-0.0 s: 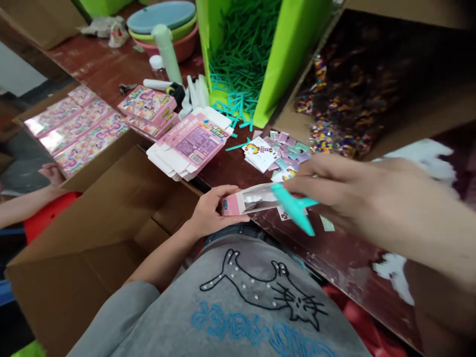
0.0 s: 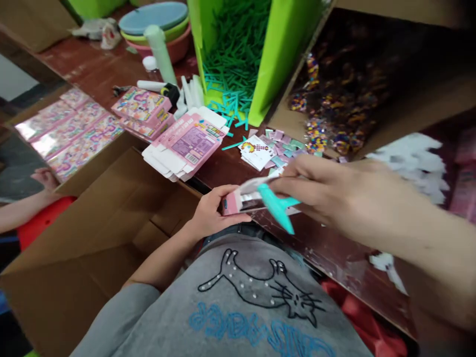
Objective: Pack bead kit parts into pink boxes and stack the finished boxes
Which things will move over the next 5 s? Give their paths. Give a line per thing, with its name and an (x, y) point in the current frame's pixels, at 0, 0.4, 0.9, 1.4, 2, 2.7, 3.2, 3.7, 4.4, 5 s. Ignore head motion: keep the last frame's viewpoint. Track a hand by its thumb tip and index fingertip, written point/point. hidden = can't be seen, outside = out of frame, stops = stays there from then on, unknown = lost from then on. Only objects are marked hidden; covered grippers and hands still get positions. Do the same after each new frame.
pink bead kit box: (245, 199) (260, 172) (282, 171) (309, 201) (310, 194) (317, 210) (336, 206) (332, 208) (326, 187) (318, 161)
teal plastic T-shaped tool: (277, 206) (380, 175) (330, 208) (348, 193) (326, 165) (307, 210) hidden hidden hidden (316, 160)
white plastic pegboard: hidden (282, 162) (302, 160) hidden hidden (319, 205) hidden hidden hidden (332, 159)
left hand: (250, 222)/(237, 189) (253, 185)/(234, 167) (277, 181)/(259, 163) (304, 211)/(289, 186) (308, 201)/(292, 183) (279, 221)/(289, 196) (282, 224)/(302, 191) unknown
right hand: (288, 196)/(273, 188) (351, 176)/(321, 165) (320, 212)/(325, 212) (359, 191)/(347, 182) (338, 168)/(325, 171) (329, 226)/(361, 195) (340, 224)/(361, 209) (337, 222)/(357, 205) (328, 207)/(341, 199) (327, 192)/(361, 168)

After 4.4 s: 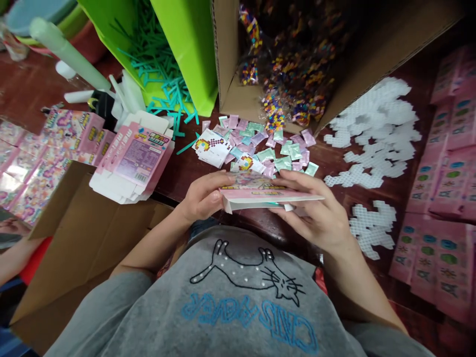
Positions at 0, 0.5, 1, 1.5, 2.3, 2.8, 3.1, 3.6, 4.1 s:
pink bead kit box: (262, 193) (239, 175) (232, 110) (166, 131) (181, 154) (281, 199) (267, 204) (289, 206) (284, 189)
teal plastic T-shaped tool: hidden (237, 174) (217, 128) (164, 135) (177, 150) (226, 175) (251, 188) (287, 207) hidden
white plastic pegboard: hidden (254, 169) (234, 131) (178, 142) (190, 148) (233, 171) (256, 183) (289, 200) (286, 177)
left hand: (216, 200)/(232, 181) (224, 186)/(185, 151) (206, 172)/(203, 74) (154, 177)/(147, 45) (173, 180)/(150, 120) unknown
right hand: (272, 210)/(275, 207) (261, 202)/(273, 183) (237, 198)/(287, 172) (235, 211)/(252, 196) (234, 212)/(273, 184) (301, 190)/(333, 165) (290, 199)/(287, 192) (317, 196)/(329, 184) (331, 203)/(335, 185)

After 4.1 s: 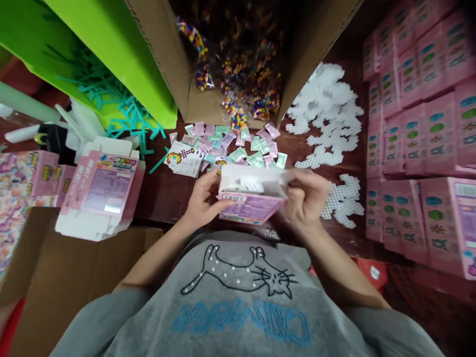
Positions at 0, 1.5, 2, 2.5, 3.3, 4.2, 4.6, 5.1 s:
pink bead kit box: (251, 196) (244, 216) hidden hidden hidden hidden hidden hidden
pink bead kit box: (103, 188) (103, 188) (103, 188) (90, 195) (17, 168) (215, 202) (216, 204) (218, 209)
left hand: (233, 216)/(216, 179) (231, 201)/(229, 199) unknown
right hand: (294, 201)/(291, 185) (264, 205)/(260, 198) unknown

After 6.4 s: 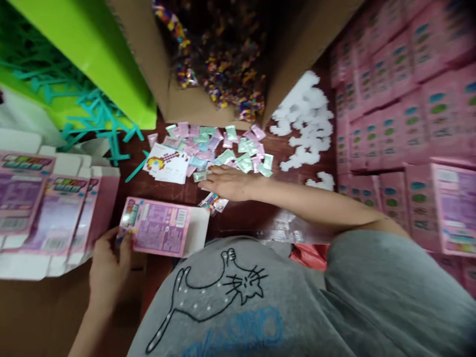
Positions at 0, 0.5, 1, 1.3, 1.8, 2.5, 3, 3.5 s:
pink bead kit box: (168, 226) (169, 224) (174, 217) (191, 209) (236, 224) (238, 234) (245, 205) (266, 207)
clear bag of colorful beads: (213, 201) (336, 198) (322, 198) (316, 197) (294, 209) (296, 216) (326, 178) (267, 215)
white plastic pegboard: (321, 181) (321, 181) (321, 181) (315, 203) (307, 211) (283, 234) (308, 225) hidden
right hand: (217, 190)/(209, 192) (334, 195)/(327, 189) (321, 196)/(306, 182) (320, 192)/(314, 184) (269, 205)/(257, 187) (258, 209)/(248, 188) (381, 170)/(350, 139) (285, 213)/(324, 167)

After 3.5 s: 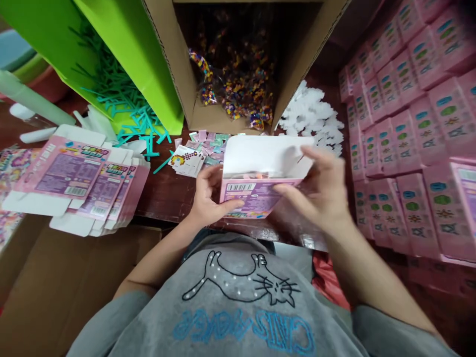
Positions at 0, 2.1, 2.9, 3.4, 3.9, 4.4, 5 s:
pink bead kit box: (260, 183) (164, 205) (175, 195) (180, 197) (205, 192) (212, 203) (216, 198)
teal plastic T-shaped tool: hidden (153, 132) (239, 137) (175, 184) (199, 182) (200, 196) (210, 192)
clear bag of colorful beads: (254, 176) hidden (176, 198) hidden hidden hidden hidden
left hand: (242, 205)/(216, 165) (165, 231)/(126, 211) (179, 219)/(133, 209) (199, 217)/(149, 190) (205, 221)/(156, 187) (212, 226)/(169, 180) (217, 226)/(178, 180)
right hand: (276, 187)/(303, 145) (153, 138)/(147, 136) (231, 140)/(231, 141) (170, 200)/(167, 183) (216, 179)/(207, 173) (224, 188)/(221, 192) (236, 204)/(232, 164)

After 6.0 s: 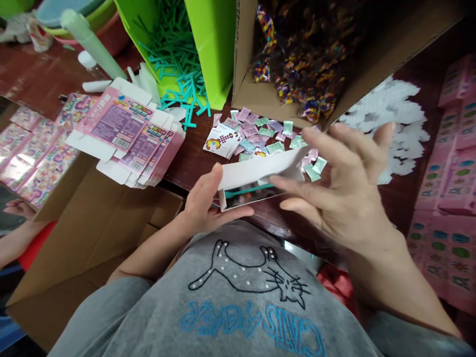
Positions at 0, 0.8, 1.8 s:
pink bead kit box: (260, 181) (265, 205) (299, 208)
left hand: (246, 218)/(225, 165) (252, 190)/(243, 181) (258, 191)/(254, 172)
right hand: (278, 203)/(280, 178) (287, 196)/(283, 189) (363, 205)/(348, 196)

